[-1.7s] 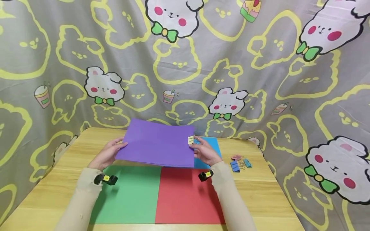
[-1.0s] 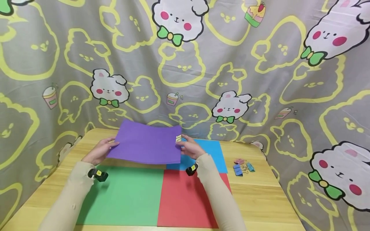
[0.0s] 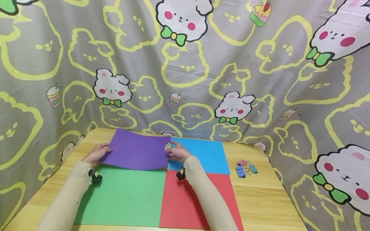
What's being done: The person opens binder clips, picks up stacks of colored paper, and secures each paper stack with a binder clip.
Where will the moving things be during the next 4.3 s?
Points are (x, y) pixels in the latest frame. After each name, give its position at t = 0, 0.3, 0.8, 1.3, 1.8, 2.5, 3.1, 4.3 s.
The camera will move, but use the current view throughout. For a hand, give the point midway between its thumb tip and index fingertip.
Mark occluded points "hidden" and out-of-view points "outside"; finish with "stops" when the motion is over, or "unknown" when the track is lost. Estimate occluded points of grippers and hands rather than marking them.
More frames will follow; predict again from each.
right hand: (168, 147) (169, 147) (170, 145) (169, 144) (178, 140) (206, 145) (255, 151) (255, 166)

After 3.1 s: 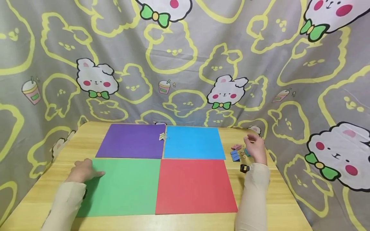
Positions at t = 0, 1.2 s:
right hand: (248, 137) (249, 152)

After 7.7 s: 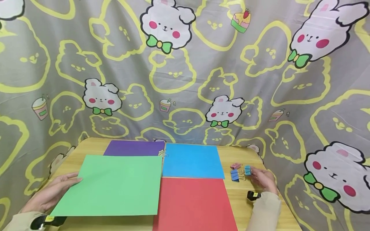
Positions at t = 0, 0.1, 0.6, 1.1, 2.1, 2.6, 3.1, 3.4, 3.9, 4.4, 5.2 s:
green paper stack: (113, 185) (116, 183) (126, 179) (135, 177) (143, 175) (146, 175) (147, 173) (147, 173) (148, 171) stops
teal binder clip: (247, 170) (248, 170) (247, 169) (248, 169) (249, 163) (246, 157) (239, 154) (234, 153) (228, 153) (223, 155) (213, 157)
left hand: (80, 179) (81, 178) (91, 173) (98, 168) (109, 171) (111, 165) (110, 164) (110, 163) (112, 163) stops
right hand: (254, 169) (253, 170) (253, 169) (254, 167) (254, 163) (252, 158) (246, 153) (241, 152) (235, 151) (229, 153) (218, 154)

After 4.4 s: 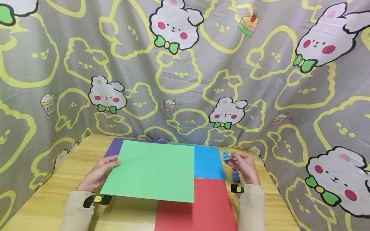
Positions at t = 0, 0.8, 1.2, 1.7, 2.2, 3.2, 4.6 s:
teal binder clip: (226, 156) (216, 157) (211, 158) (205, 157) (202, 157) (196, 157) (191, 159)
right hand: (232, 154) (221, 155) (216, 155) (210, 155) (206, 156) (200, 157) (195, 158)

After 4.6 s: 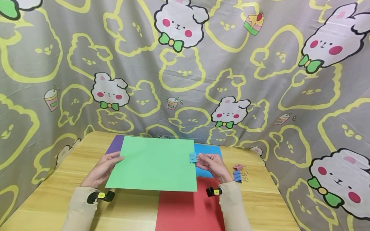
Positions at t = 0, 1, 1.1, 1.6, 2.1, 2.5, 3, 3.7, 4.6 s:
right hand: (198, 157) (198, 157) (198, 157) (198, 157) (197, 157) (198, 156) (197, 156) (190, 162) (190, 162)

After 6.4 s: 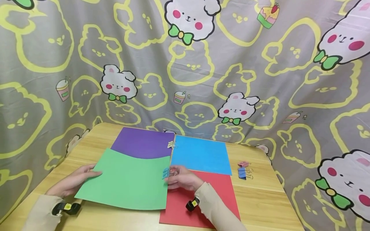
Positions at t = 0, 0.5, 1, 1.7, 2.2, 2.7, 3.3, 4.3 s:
teal binder clip: (166, 173) (165, 178) (164, 181) stops
right hand: (166, 175) (164, 181) (163, 183) (170, 180) (187, 164) (217, 149) (250, 154) (248, 166)

